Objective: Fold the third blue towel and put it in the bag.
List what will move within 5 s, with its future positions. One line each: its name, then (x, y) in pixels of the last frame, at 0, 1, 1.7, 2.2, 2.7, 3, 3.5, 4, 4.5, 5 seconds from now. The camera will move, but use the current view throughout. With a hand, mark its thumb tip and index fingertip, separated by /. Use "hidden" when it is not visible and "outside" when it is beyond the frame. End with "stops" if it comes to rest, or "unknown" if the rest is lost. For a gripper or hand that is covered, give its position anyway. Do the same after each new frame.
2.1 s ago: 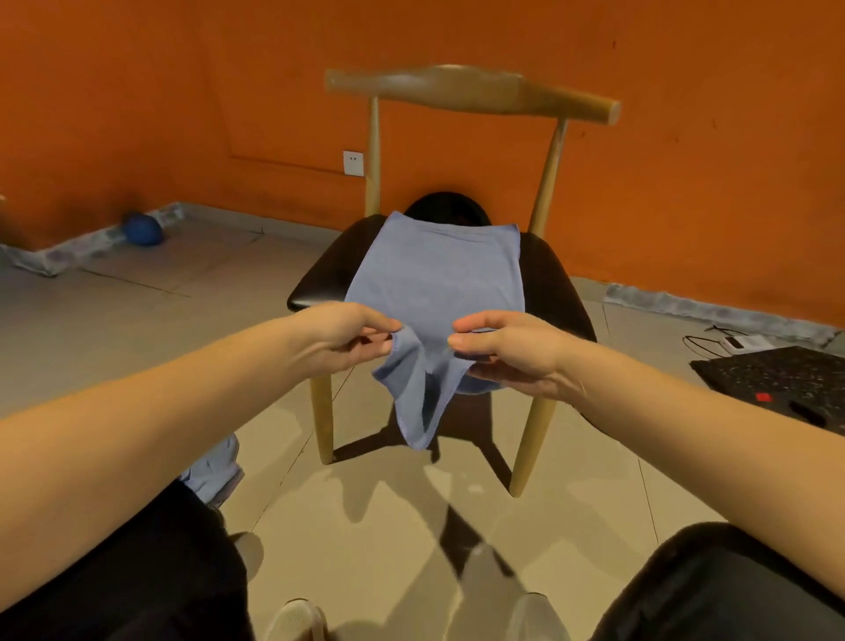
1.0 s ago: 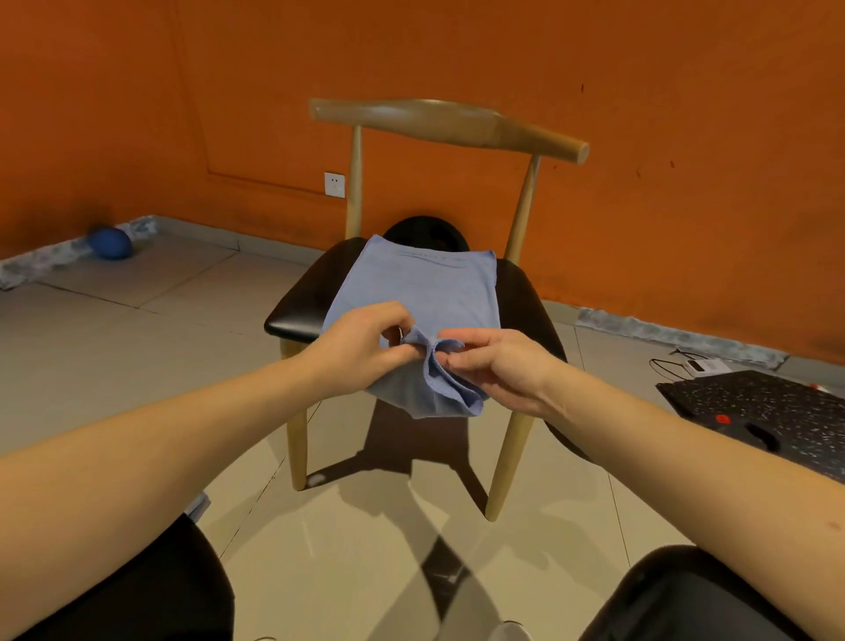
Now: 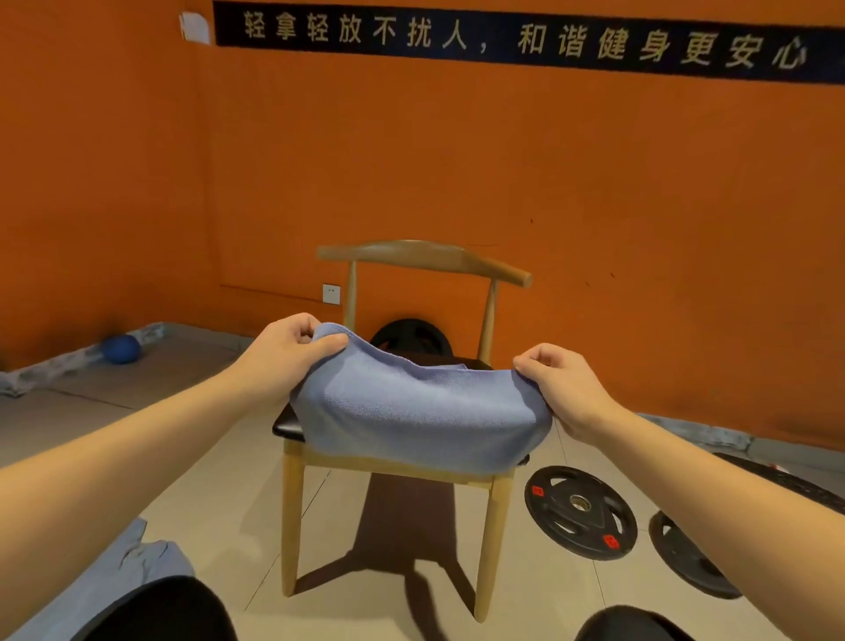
blue towel: (416, 416) (408, 426) (407, 409) (410, 308) (411, 315) (415, 338) (412, 285) (407, 383) (405, 399) (405, 399)
left hand: (345, 332)/(331, 346) (362, 342)/(356, 350) (361, 323)/(355, 330) (347, 217)/(343, 225) (338, 206)/(339, 204) (344, 245)/(342, 251) (348, 231)/(352, 231) (335, 408)/(338, 405) (369, 369)/(366, 367) (386, 371)/(371, 358)
right hand: (514, 360)/(514, 375) (457, 362)/(461, 363) (471, 344)/(471, 349) (504, 238)/(501, 241) (517, 220)/(511, 226) (515, 253)/(506, 258) (492, 248)/(484, 249) (479, 406)/(478, 413) (444, 370)/(445, 363) (427, 372)/(446, 366)

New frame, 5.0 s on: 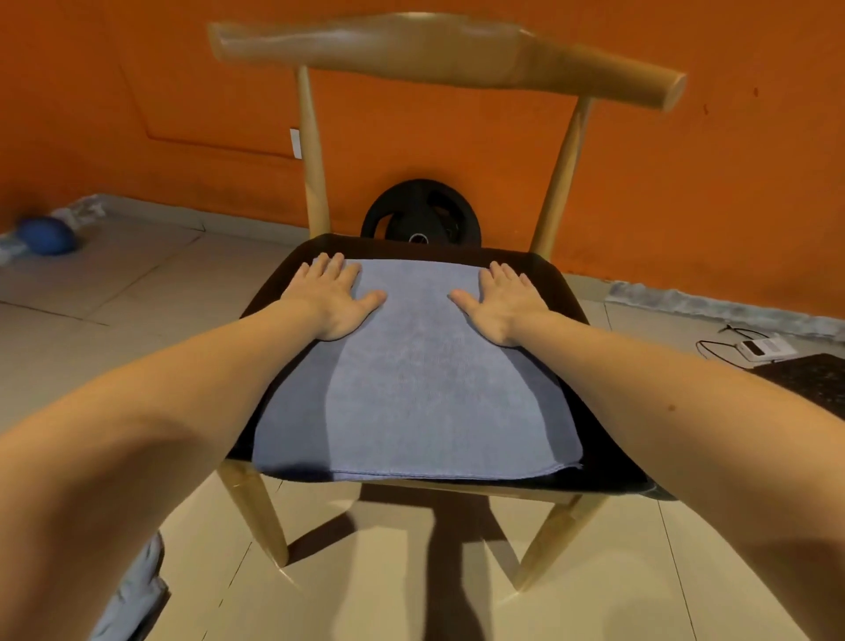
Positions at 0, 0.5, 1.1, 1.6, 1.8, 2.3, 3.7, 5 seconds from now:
blue towel: (420, 367) (420, 367) (419, 370) (420, 342) (417, 323) (420, 325) (438, 337) (490, 405)
left hand: (383, 289)/(357, 262) (356, 497)/(361, 377) (281, 473)/(290, 466) (293, 291)/(299, 300) (307, 252)/(310, 259) (319, 272)/(312, 254) (523, 499)/(502, 391) (464, 426)/(450, 430)
right hand: (452, 286)/(484, 269) (487, 459)/(501, 360) (577, 454)/(557, 432) (551, 293)/(545, 304) (518, 269)/(515, 278) (503, 268)/(515, 284) (530, 338)/(541, 334) (583, 416)/(566, 417)

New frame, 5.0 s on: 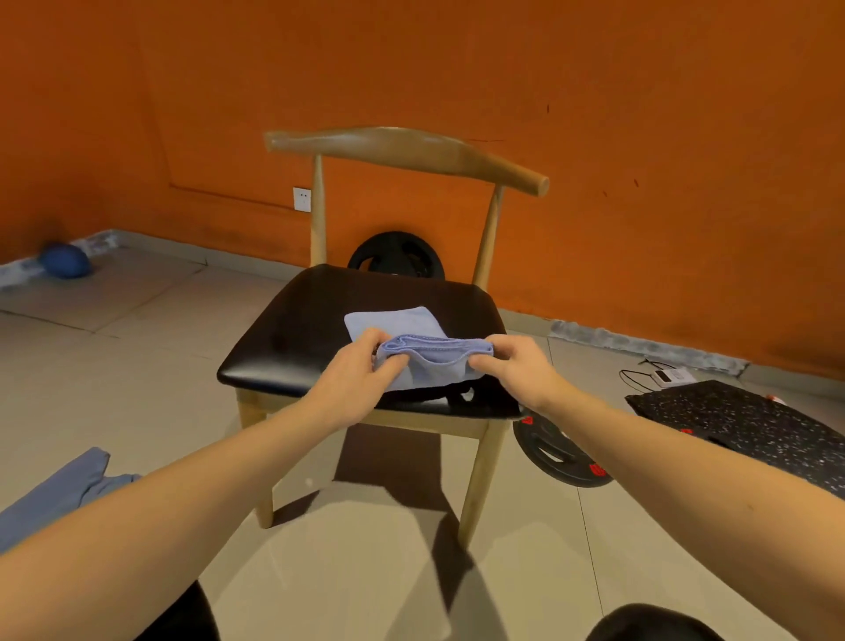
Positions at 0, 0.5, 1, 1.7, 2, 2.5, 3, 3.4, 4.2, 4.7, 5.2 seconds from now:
blue towel: (422, 352) (404, 330) (398, 337) (402, 342) (406, 345) (386, 363) (257, 405) outside outside outside outside
left hand: (404, 351)/(397, 356) (358, 295)/(357, 301) (353, 308)/(352, 303) (390, 330)/(379, 317) (381, 329)/(359, 315) (369, 365)/(343, 362) (228, 402)/(215, 410) outside outside outside unknown
right hand: (472, 355)/(463, 357) (430, 291)/(435, 304) (420, 307)/(428, 306) (411, 310)/(407, 318) (447, 318)/(463, 302) (404, 358)/(419, 360) (293, 394)/(305, 385) (55, 569)/(92, 512) outside outside outside

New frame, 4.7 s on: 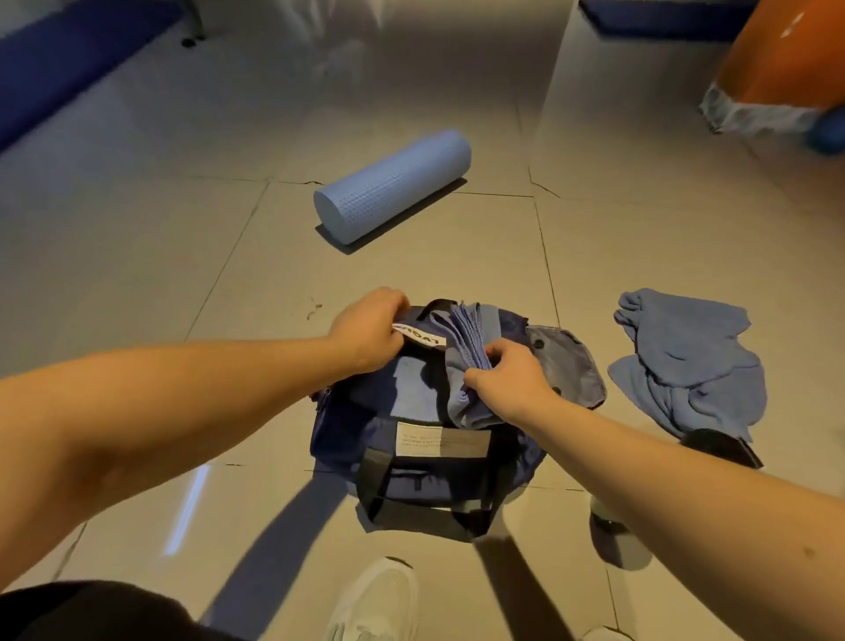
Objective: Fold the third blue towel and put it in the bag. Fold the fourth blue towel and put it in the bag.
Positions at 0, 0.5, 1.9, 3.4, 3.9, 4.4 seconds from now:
blue towel: (469, 359) (398, 378) (384, 374) hidden hidden hidden
blue towel: (689, 359) (689, 359) (689, 359) (689, 359) (697, 350) (726, 345)
left hand: (401, 329)/(405, 313) (365, 319)/(361, 324) (363, 427)/(349, 406) (717, 363)/(707, 369) (671, 374)/(664, 365) (767, 287)/(751, 288)
right hand: (471, 379)/(483, 372) (419, 392)/(434, 384) (416, 391)/(414, 370) outside (721, 390)/(721, 371) (754, 343)/(771, 323)

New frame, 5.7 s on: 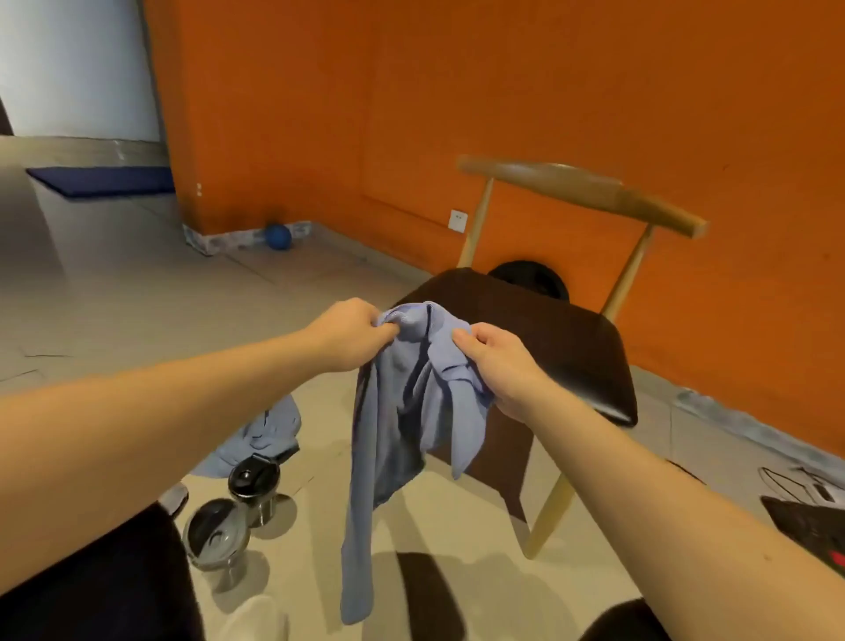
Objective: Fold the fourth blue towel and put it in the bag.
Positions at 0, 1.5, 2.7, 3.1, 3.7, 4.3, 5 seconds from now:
blue towel: (409, 397) (459, 418) (515, 350) (511, 367) (510, 373) (510, 372) (501, 394)
left hand: (392, 323)/(367, 344) (446, 313)/(441, 306) (493, 229)/(488, 232) (480, 271)/(471, 268) (484, 289)/(483, 284) (442, 386)/(425, 386) (411, 442)/(408, 447)
right hand: (452, 329)/(456, 356) (579, 381)/(563, 389) (618, 264)/(623, 281) (595, 303)/(599, 306) (587, 310)/(584, 303) (575, 436)/(578, 441) (534, 513)/(533, 516)

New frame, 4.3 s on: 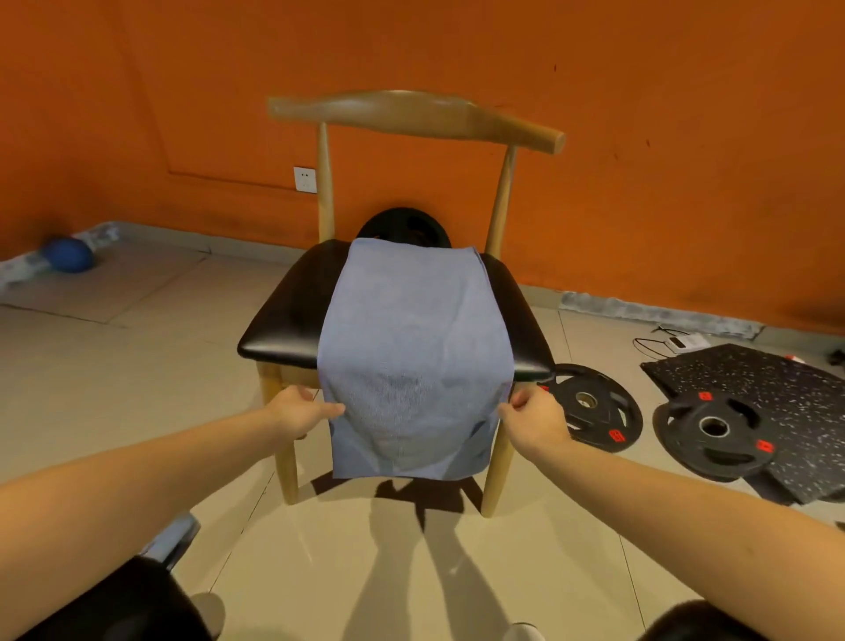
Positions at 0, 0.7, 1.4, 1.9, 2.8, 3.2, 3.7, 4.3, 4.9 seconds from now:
blue towel: (416, 354) (414, 379) (412, 377) (407, 366) (411, 352) (409, 362) (410, 319) (416, 326) (417, 328)
left hand: (344, 404)/(325, 409) (331, 477)/(330, 483) (341, 442)/(335, 437) (416, 446)/(403, 439) (319, 347)/(314, 359) (313, 356)/(304, 374) (321, 238)/(322, 260) (364, 236)/(360, 242) (371, 245)/(367, 248)
right hand: (503, 405)/(507, 408) (484, 493)/(483, 495) (489, 411)/(483, 423) (472, 376)/(464, 377) (521, 359)/(506, 373) (555, 347)/(543, 378) (517, 251)/(513, 261) (469, 243)/(480, 246) (463, 254)/(465, 252)

